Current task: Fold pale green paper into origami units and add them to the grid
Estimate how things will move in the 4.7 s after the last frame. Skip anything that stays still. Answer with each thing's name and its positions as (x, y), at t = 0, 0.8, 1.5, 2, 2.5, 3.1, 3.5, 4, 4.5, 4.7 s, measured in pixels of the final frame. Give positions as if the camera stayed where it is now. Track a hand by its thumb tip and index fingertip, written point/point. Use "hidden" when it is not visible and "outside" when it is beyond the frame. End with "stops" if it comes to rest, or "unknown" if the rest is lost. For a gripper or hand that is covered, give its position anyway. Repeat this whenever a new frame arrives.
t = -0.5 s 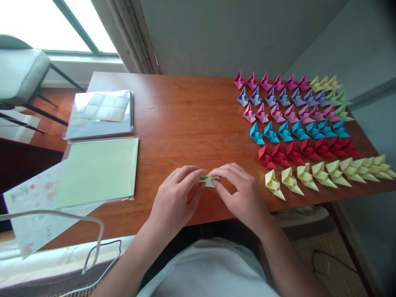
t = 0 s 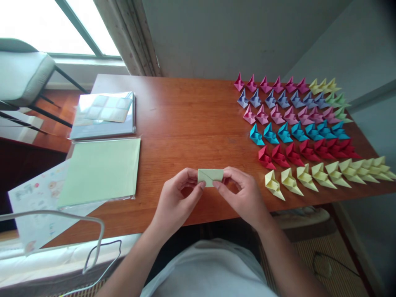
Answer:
left hand: (205, 184)/(204, 183) (202, 187)/(207, 184) (198, 189)/(202, 185) (198, 179)/(200, 178) (196, 184)/(197, 186) (197, 182)/(197, 184) (192, 183)/(194, 186) (200, 180)/(201, 182) (200, 176)/(201, 173) (200, 175)/(201, 169)
right hand: (215, 183)/(215, 185) (214, 183)/(208, 183) (216, 184)/(213, 186) (213, 176)/(213, 182) (213, 178)/(212, 181) (213, 177)/(212, 181) (212, 176)/(213, 181) (212, 176)/(212, 181) (212, 174)/(210, 177) (211, 174)/(210, 177)

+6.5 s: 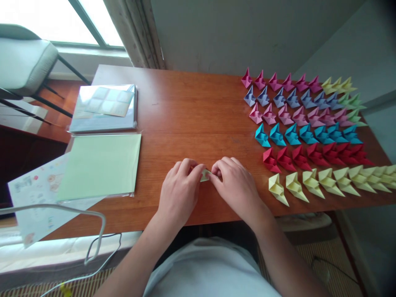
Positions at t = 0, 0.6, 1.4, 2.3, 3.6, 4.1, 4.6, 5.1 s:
left hand: (198, 175)/(204, 170) (200, 178)/(206, 181) (210, 177)/(212, 179) (214, 179)/(216, 177) (212, 180)/(216, 175) (211, 179)/(214, 175) (210, 178)/(213, 172) (206, 177)/(210, 169)
right hand: (210, 174)/(213, 178) (208, 175)/(205, 174) (214, 179)/(213, 182) (216, 176)/(213, 179) (221, 166)/(218, 176) (212, 174)/(212, 181) (212, 177)/(210, 179) (212, 183)/(209, 175)

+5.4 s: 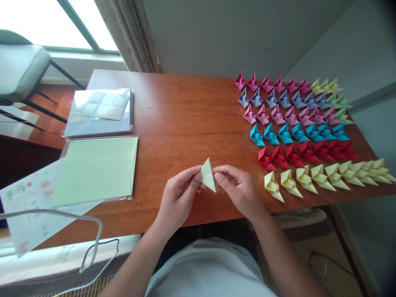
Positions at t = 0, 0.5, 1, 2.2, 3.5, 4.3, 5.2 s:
small pale green folded origami paper: (208, 176) (212, 181) (216, 174) (215, 182) (214, 178) (218, 188) (210, 182)
left hand: (204, 177)/(209, 170) (205, 182)/(215, 170) (210, 186)/(215, 171) (216, 184)/(211, 171) (219, 187)/(215, 196) (219, 191)/(218, 201) (223, 190)/(216, 196)
right hand: (215, 175)/(208, 176) (214, 182)/(211, 184) (221, 178)/(214, 175) (221, 183)/(209, 173) (217, 177)/(217, 180) (215, 181)/(215, 188) (214, 180)/(213, 186)

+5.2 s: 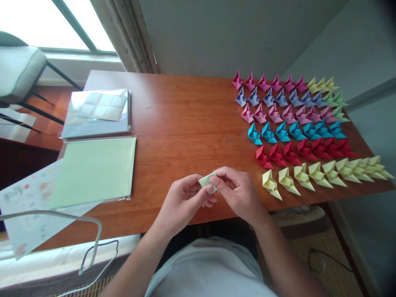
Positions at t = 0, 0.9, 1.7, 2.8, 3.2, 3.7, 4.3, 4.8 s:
left hand: (221, 189)/(214, 195) (213, 182)/(207, 191) (203, 179)/(202, 176) (199, 183)/(206, 178) (201, 182)/(205, 178) (200, 181)/(204, 180) (200, 176)/(205, 168) (201, 173)/(204, 169)
right hand: (212, 179)/(212, 185) (211, 174)/(211, 178) (207, 177)/(205, 174) (208, 185)/(204, 178) (209, 179)/(204, 179) (211, 180)/(206, 182) (209, 174)/(210, 179) (210, 174)/(211, 179)

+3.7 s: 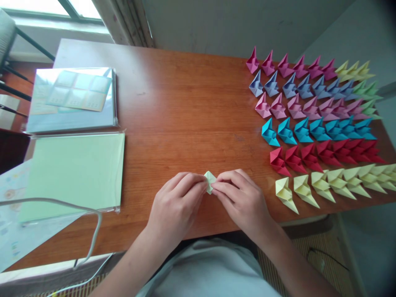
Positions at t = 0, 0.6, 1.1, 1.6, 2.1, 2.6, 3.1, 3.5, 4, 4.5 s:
small pale green folded origami paper: (210, 181) (211, 184) (210, 184) (210, 184) (211, 182) (219, 184) (220, 194) (220, 200) (219, 197) (220, 189)
left hand: (204, 190)/(209, 188) (204, 184)/(210, 174) (205, 180)/(208, 175) (203, 180)/(210, 174) (203, 179)/(210, 175) (216, 189)/(215, 185) (227, 205)/(223, 206) (229, 207)/(226, 211) (228, 206)/(221, 210) (225, 202)/(219, 205)
right hand: (217, 188)/(211, 190) (214, 181)/(215, 186) (215, 179)/(216, 186) (215, 178)/(218, 183) (216, 182)/(217, 183) (218, 185)/(220, 174) (222, 189)/(220, 188) (220, 188)/(221, 194) (219, 188)/(220, 195) (220, 188)/(218, 195)

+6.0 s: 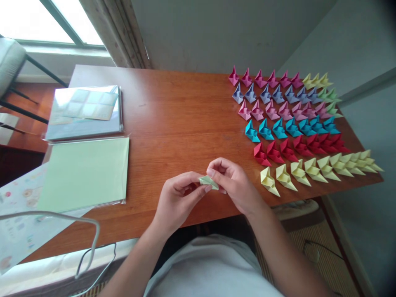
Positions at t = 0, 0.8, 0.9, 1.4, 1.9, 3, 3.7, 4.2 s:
small pale green folded origami paper: (209, 182) (204, 171) (209, 172) (210, 179) (208, 179) (202, 171) (202, 173) (207, 174)
left hand: (215, 187)/(213, 187) (197, 179)/(205, 174) (195, 182)/(207, 173) (209, 180)/(212, 180) (208, 182)/(206, 192) (208, 174)/(206, 177) (215, 180)/(211, 181) (210, 177)/(213, 176)
right hand: (207, 170)/(210, 176) (212, 173)/(209, 170) (216, 170)/(207, 173) (212, 180)/(209, 182) (214, 176)/(211, 181) (212, 175)/(208, 180) (205, 176)/(205, 173) (218, 167)/(212, 172)

